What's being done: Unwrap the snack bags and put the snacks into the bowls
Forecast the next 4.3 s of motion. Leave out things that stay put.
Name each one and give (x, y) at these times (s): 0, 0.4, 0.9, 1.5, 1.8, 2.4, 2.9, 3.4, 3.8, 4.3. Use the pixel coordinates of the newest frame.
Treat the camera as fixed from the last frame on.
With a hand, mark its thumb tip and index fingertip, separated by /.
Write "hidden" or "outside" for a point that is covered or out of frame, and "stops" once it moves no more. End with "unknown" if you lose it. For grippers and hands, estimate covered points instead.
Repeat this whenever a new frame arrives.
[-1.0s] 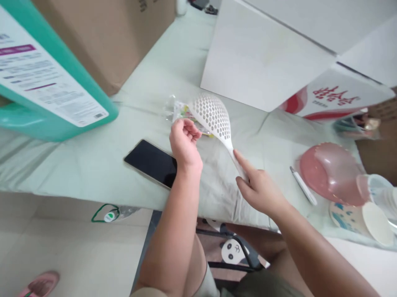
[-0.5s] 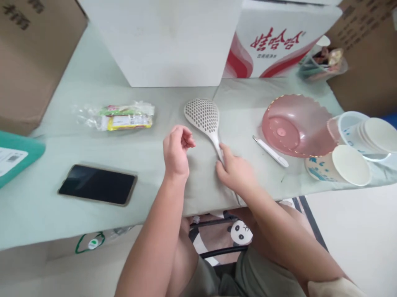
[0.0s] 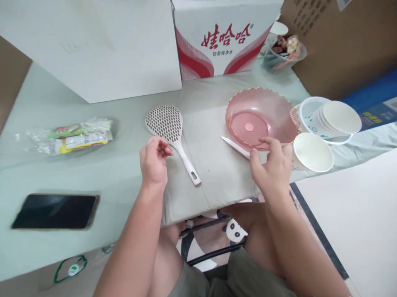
white slotted spoon: (169, 132) (169, 132) (168, 131) (164, 132) (160, 132) (160, 129) stops
pink translucent plastic bowl: (261, 118) (256, 102) (254, 94) stops
white paper bowl with blue print: (308, 154) (308, 154) (303, 153) (199, 115) (190, 103) (194, 104) stops
clear bag of snacks: (78, 137) (78, 137) (78, 137) (78, 137) (78, 137) (82, 140) (93, 133) (167, 152) (196, 151) (196, 153)
left hand: (159, 139)/(166, 146) (165, 141)/(171, 147) (192, 155)/(193, 153) (174, 157)/(175, 158) (167, 151)/(166, 157) (66, 157)/(66, 170) (61, 162)/(63, 175) (146, 150)/(141, 132) (178, 156)/(187, 140) (189, 152)/(177, 129)
right hand: (256, 149)/(259, 139) (249, 134)/(250, 124) (293, 168)/(294, 162) (195, 128)/(194, 131) (179, 122)/(173, 112) (92, 153)/(77, 132) (99, 153)/(88, 128) (167, 176)/(173, 146) (191, 165)/(197, 142) (197, 168)/(200, 147)

